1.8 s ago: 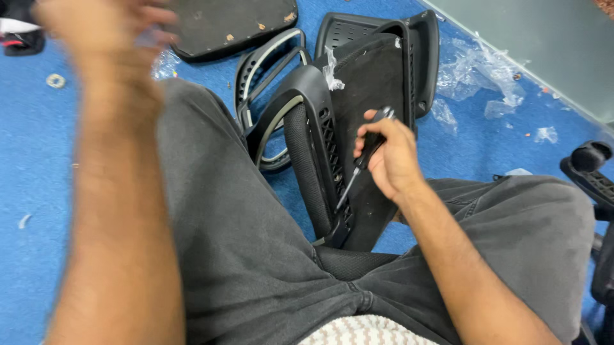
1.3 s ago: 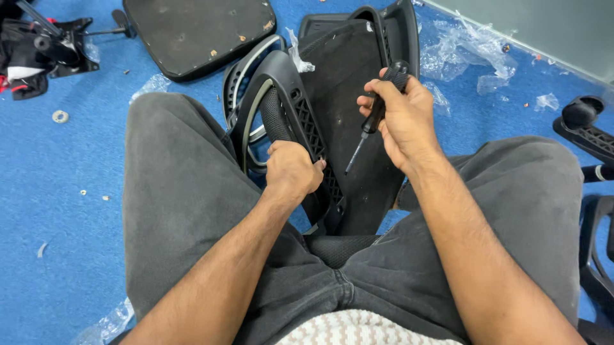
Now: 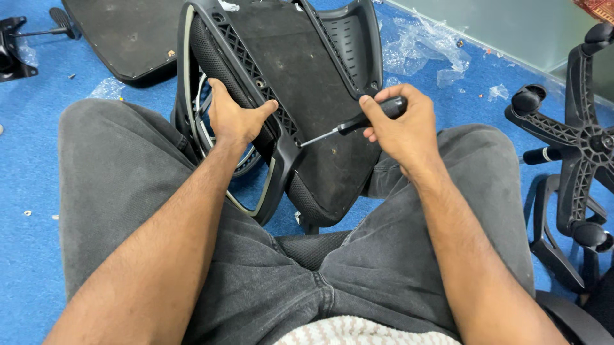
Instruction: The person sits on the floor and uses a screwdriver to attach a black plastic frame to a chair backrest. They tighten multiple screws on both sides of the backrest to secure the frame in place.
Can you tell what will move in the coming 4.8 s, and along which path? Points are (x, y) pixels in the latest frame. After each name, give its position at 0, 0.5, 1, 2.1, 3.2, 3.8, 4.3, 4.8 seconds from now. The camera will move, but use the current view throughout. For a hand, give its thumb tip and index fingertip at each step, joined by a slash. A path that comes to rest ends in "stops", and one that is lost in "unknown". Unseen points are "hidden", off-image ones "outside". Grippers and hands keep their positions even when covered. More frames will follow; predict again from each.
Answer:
black-handled screwdriver: (351, 126) (353, 122) (349, 125) (342, 138) (335, 133) (337, 135) (341, 128) (342, 129)
black plastic armrest frame with grey trim: (251, 88) (253, 93) (253, 93) (252, 107) (245, 96) stops
black padded chair cushion with side frame: (293, 96) (292, 101) (293, 101) (291, 113) (289, 100) stops
left hand: (275, 103)/(204, 77) (276, 109)/(205, 84) (277, 109)/(207, 84) (286, 134)/(225, 128) (282, 123)/(224, 120) stops
right hand: (365, 98)/(377, 101) (365, 94)/(377, 98) (361, 93)/(375, 106) (355, 128)/(357, 127) (350, 118)/(351, 103) (349, 128)/(346, 118) (365, 97)/(366, 104) (360, 109)/(369, 110)

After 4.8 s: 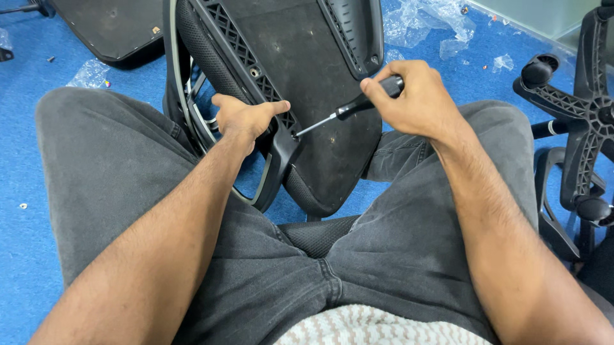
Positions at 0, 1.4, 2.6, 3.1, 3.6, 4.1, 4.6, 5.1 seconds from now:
black-handled screwdriver: (349, 109) (347, 110) (343, 102) (344, 107) (346, 116) (348, 123) (349, 132) (348, 132)
black plastic armrest frame with grey trim: (246, 77) (243, 72) (245, 74) (244, 78) (246, 82) (251, 90) (252, 94) (253, 98)
black padded chair cushion with side frame: (296, 81) (294, 78) (296, 78) (295, 82) (295, 86) (298, 92) stops
left hand: (285, 106)/(222, 105) (284, 103)/(227, 101) (285, 104)/(224, 102) (284, 107)/(223, 105) (285, 109)/(225, 107) (288, 118)/(230, 111) (289, 122)/(229, 114) (290, 124)/(225, 117)
right hand: (368, 88)/(377, 89) (370, 107)/(366, 49) (355, 102)/(354, 60) (357, 102)/(359, 77) (364, 97)/(369, 70) (359, 110)/(359, 90) (369, 99)/(370, 113) (358, 104)/(379, 113)

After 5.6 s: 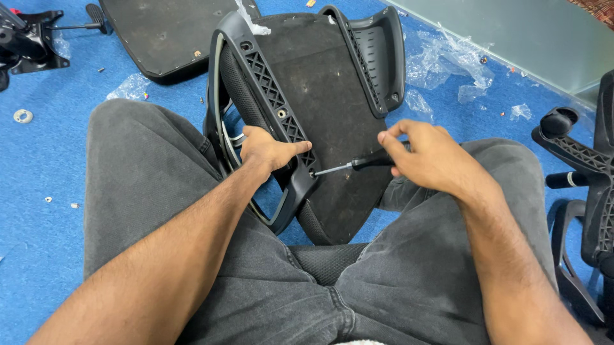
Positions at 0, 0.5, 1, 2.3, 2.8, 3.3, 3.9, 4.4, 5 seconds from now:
black-handled screwdriver: (364, 163) (365, 160) (363, 158) (362, 154) (366, 152) (360, 162) (365, 148) (391, 134) (347, 175)
black plastic armrest frame with grey trim: (273, 118) (274, 114) (270, 111) (268, 108) (269, 105) (268, 122) (267, 109) (268, 108) (261, 101)
black padded chair cushion with side frame: (318, 121) (317, 118) (315, 114) (314, 113) (317, 109) (314, 119) (316, 109) (316, 109) (312, 100)
small metal screw: (313, 174) (313, 174) (313, 174) (313, 174) (313, 174) (313, 174) (313, 174) (313, 174) (313, 156)
left hand: (308, 145)/(247, 131) (307, 142)/(245, 130) (305, 141)/(245, 131) (305, 138)/(247, 129) (305, 135)/(250, 127) (304, 150)/(239, 136) (304, 138)/(245, 129) (305, 136)/(243, 128) (310, 132)/(247, 127)
right hand: (381, 142)/(391, 144) (381, 147)/(385, 136) (376, 157)/(382, 126) (381, 141)/(400, 131) (390, 128)/(396, 135) (376, 145)/(380, 123) (373, 145)/(378, 118) (407, 95)/(406, 100) (315, 152)/(323, 149)

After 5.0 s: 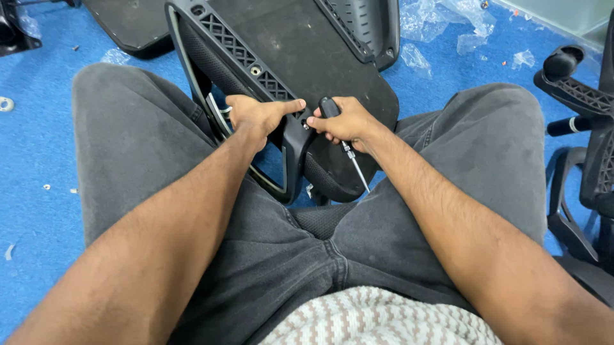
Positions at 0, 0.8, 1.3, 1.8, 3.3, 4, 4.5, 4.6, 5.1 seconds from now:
black-handled screwdriver: (343, 143) (345, 143) (346, 143) (346, 147) (368, 114) (362, 119) (364, 120) (365, 119) (369, 117)
black plastic armrest frame with grey trim: (247, 77) (251, 79) (268, 74) (276, 73) (268, 81) stops
black padded chair cushion with side frame: (299, 69) (302, 71) (312, 69) (317, 72) (312, 75) stops
left hand: (301, 103)/(237, 106) (301, 109)/(243, 107) (311, 109)/(254, 96) (313, 114)/(260, 91) (309, 118)/(251, 102) stops
right hand: (309, 123)/(317, 119) (314, 125)/(316, 123) (315, 131)/(319, 131) (316, 134)/(320, 135) (375, 90)/(393, 82) (375, 97)/(390, 91) (374, 100)/(390, 92) (376, 99)/(391, 92) (381, 95)/(398, 88)

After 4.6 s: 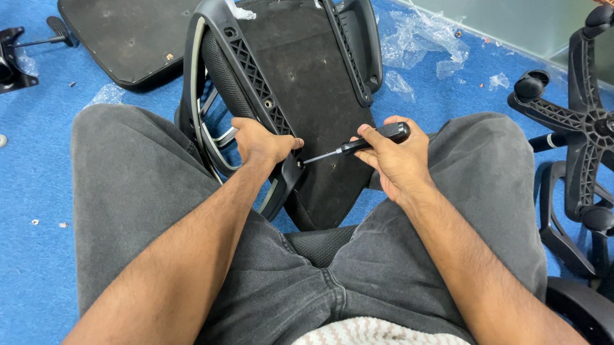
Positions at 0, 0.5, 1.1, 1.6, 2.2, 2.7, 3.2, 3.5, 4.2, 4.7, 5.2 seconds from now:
black-handled screwdriver: (355, 146) (359, 144) (367, 142) (343, 179) (335, 184) (366, 157) (329, 160) (331, 171) (321, 178) (320, 177) (313, 156)
black plastic armrest frame with grey trim: (259, 107) (258, 108) (259, 108) (259, 105) (260, 104) (278, 128) (280, 145) (280, 143) (264, 140) (259, 143) (259, 143)
black padded chair cushion with side frame: (302, 103) (302, 104) (302, 104) (303, 102) (306, 101) (313, 112) (310, 109) (308, 112) (299, 117) stops
small metal screw: (300, 164) (300, 164) (300, 164) (300, 164) (315, 144) (329, 125) (283, 142) (283, 148) (274, 145) hidden hidden
left hand: (299, 142)/(245, 127) (299, 141)/(244, 127) (300, 141)/(243, 127) (300, 139)/(240, 125) (302, 139)/(249, 127) (324, 158)/(261, 147) (332, 178)/(269, 165) (331, 175)/(263, 162) (307, 178)/(286, 174) (285, 171)/(281, 174) (265, 144)/(253, 144)
right hand: (365, 127)/(379, 120) (370, 124)/(386, 117) (380, 107)/(388, 105) (308, 153)/(320, 161) (303, 157)/(312, 169) (334, 116)/(339, 129) (297, 133)/(295, 147) (293, 137)/(296, 151) (286, 140)/(293, 159) (285, 144)/(290, 163) (278, 153)/(289, 144)

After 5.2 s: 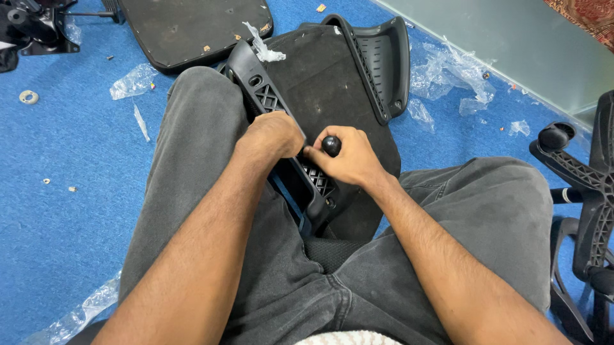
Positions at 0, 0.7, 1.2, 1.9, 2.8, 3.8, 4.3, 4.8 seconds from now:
black-handled screwdriver: (336, 161) (347, 171) (354, 166) (357, 165) (351, 166) (365, 136) (371, 130) (356, 134)
black plastic armrest frame with grey trim: (291, 144) (291, 142) (294, 136) (296, 134) (284, 141) (306, 139) (295, 143) (289, 166)
black padded chair cushion with side frame: (327, 121) (327, 122) (325, 117) (329, 118) (335, 119) (358, 121) (356, 117) (345, 118)
left hand: (291, 140)/(279, 139) (252, 46)/(252, 70) (158, 112)/(155, 127) unknown
right hand: (304, 151)/(314, 144) (289, 169)/(313, 148) (292, 165)/(318, 146) (293, 163)/(318, 148) (292, 170)/(317, 155) (321, 146)/(365, 112) (330, 133)/(368, 112) (318, 141)/(354, 115)

